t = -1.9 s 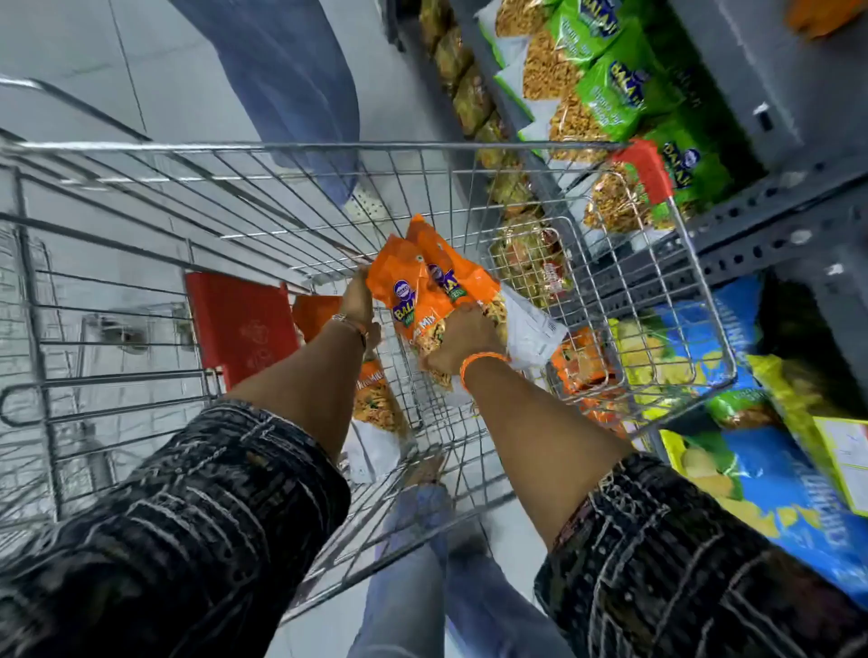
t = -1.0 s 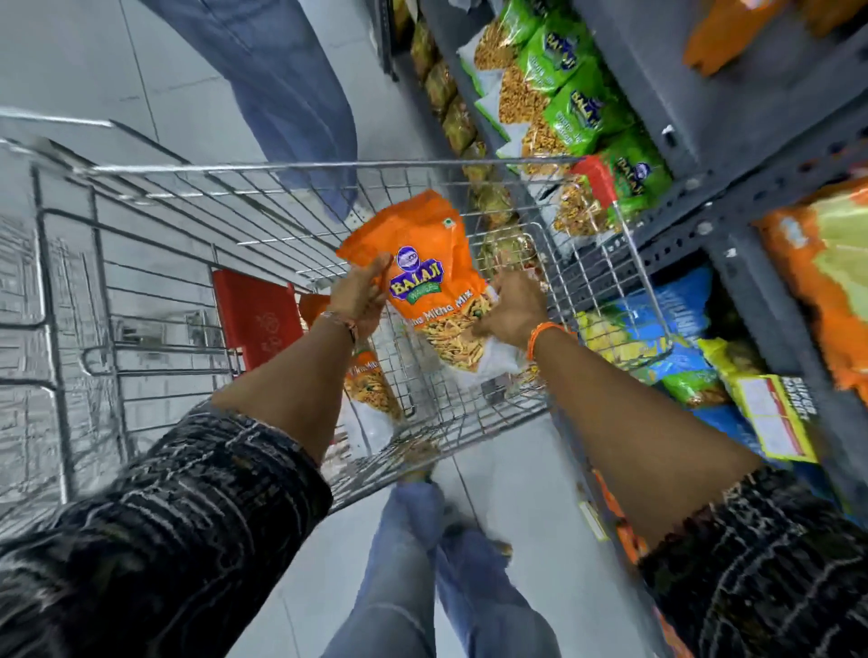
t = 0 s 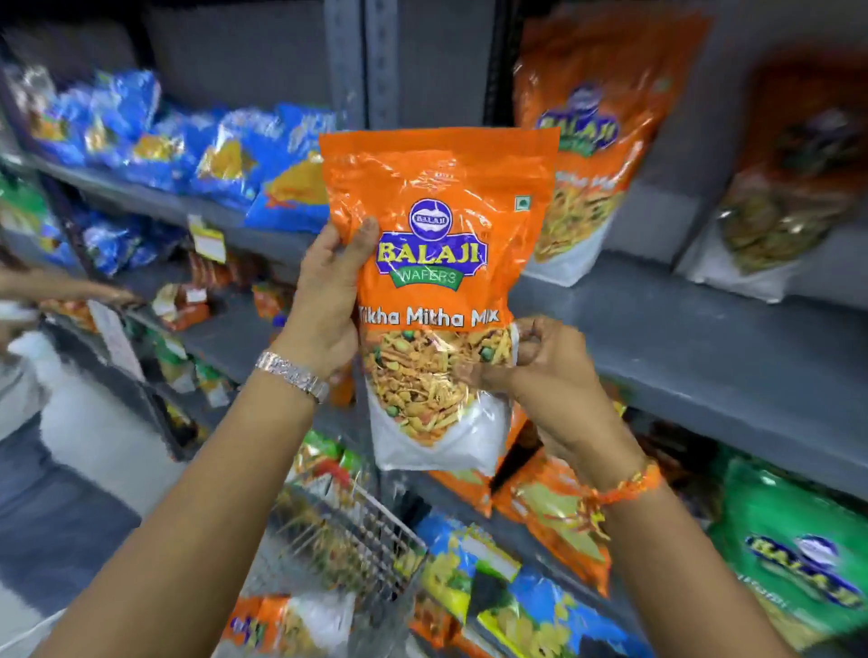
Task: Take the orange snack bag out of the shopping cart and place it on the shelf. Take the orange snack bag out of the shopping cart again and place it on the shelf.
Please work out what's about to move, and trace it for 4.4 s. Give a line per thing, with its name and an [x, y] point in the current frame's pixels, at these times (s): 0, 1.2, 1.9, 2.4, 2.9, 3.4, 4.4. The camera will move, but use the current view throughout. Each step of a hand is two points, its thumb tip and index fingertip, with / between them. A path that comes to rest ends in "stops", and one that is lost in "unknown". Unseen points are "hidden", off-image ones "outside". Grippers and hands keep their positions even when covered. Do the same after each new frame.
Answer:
orange Balaji snack bag: [434, 298] [759, 208] [784, 212] [843, 202] stops
orange Balaji snack bag: [297, 613] [297, 613] [297, 613] [297, 613] [297, 613] [266, 623] [274, 572]
left hand: [385, 223]/[391, 215] [767, 113]/[768, 113] [764, 146]/[726, 118] [465, 241]/[467, 204] [240, 480]/[238, 461] [208, 630]/[213, 624] [206, 555]/[212, 556]
right hand: [463, 372]/[493, 342] [812, 260]/[864, 246] [860, 234]/outside [527, 315]/[566, 254] [325, 506]/[331, 453] [297, 636]/[317, 602] [291, 612]/[296, 570]

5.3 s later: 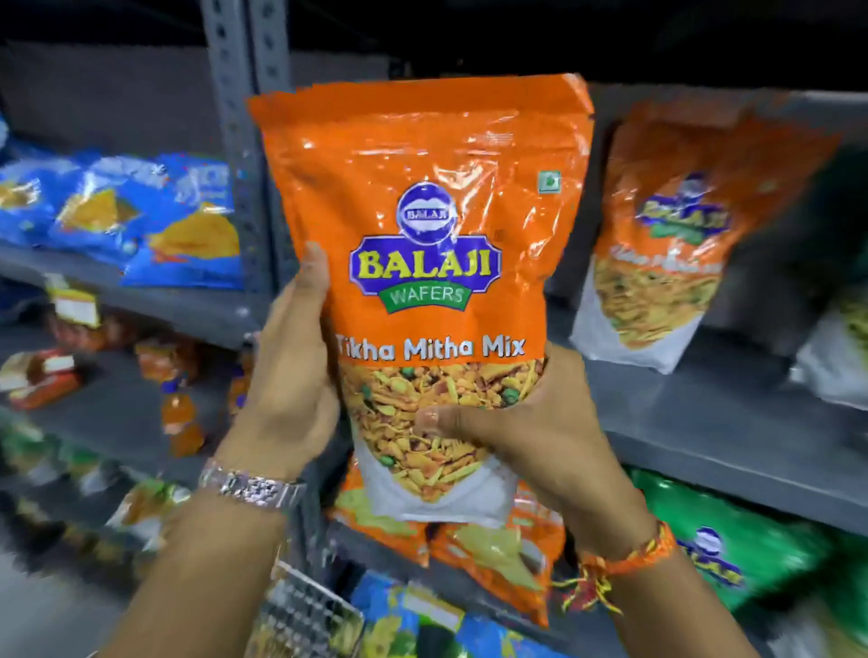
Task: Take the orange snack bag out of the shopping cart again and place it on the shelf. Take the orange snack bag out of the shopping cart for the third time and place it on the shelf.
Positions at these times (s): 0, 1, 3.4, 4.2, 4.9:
orange Balaji snack bag: [427, 298] [598, 243] hidden hidden [597, 240]
orange Balaji snack bag: hidden hidden outside outside [374, 415]
left hand: [327, 248]/[373, 239] [523, 189]/[534, 193] outside outside [298, 309]/[243, 301]
right hand: [427, 422]/[450, 356] [558, 319]/[594, 271] outside outside [408, 468]/[445, 429]

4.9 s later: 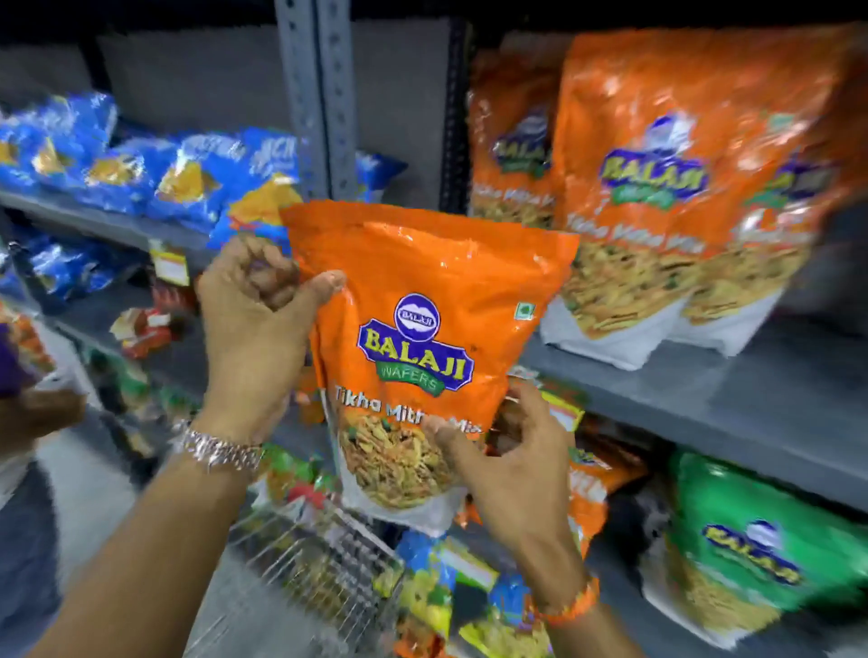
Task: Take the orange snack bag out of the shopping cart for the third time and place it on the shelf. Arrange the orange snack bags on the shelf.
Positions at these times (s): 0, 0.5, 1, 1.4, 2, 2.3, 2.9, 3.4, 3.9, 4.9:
orange Balaji snack bag: [648, 204] [648, 204] [648, 204] [648, 204] [640, 214] [637, 219] [613, 224] [523, 207] [503, 203] [500, 202]
orange Balaji snack bag: [414, 366] outside outside stops
orange Balaji snack bag: [515, 156] [515, 156] [515, 156] [515, 156] [518, 188] [519, 187] [501, 177] hidden hidden hidden
left hand: [349, 266]/[302, 256] [814, 302]/[810, 230] [804, 306]/[792, 254] [648, 266]/[645, 223] [506, 262]/[472, 223] [516, 261]/[495, 218] [508, 223]/[481, 191] [497, 298]/[469, 219] [486, 290]/[445, 225] [483, 289]/[442, 224]
right hand: [444, 417]/[482, 387] outside outside outside [559, 319]/[680, 264] [572, 332]/[709, 267] [588, 319]/[655, 271] [566, 306]/[565, 254] [580, 169]/[589, 171] [617, 84]/[645, 46]

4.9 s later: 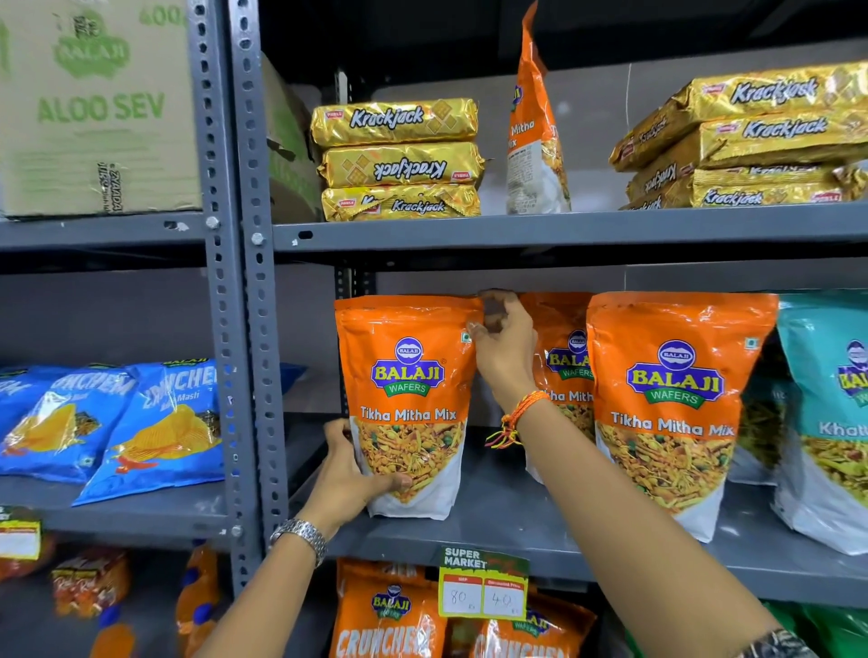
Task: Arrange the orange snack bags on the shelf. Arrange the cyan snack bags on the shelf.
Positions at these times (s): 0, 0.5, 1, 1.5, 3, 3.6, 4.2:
orange Balaji snack bag: [564, 380] [564, 380] [556, 386] [558, 385] hidden hidden [720, 384]
orange Balaji snack bag: [673, 411] [673, 411] [664, 412] [660, 410] [592, 408] [562, 396] [562, 396]
left hand: [408, 482]/[360, 430] [497, 464]/[457, 418] [583, 459]/[533, 400] [590, 445]/[541, 392] [620, 484]/[556, 427] [732, 486]/[632, 431] outside/[808, 445]
right hand: [472, 320]/[482, 300] [598, 433]/[623, 403] [659, 511]/[725, 450] [674, 510]/[708, 454] [668, 329]/[677, 320] outside outside

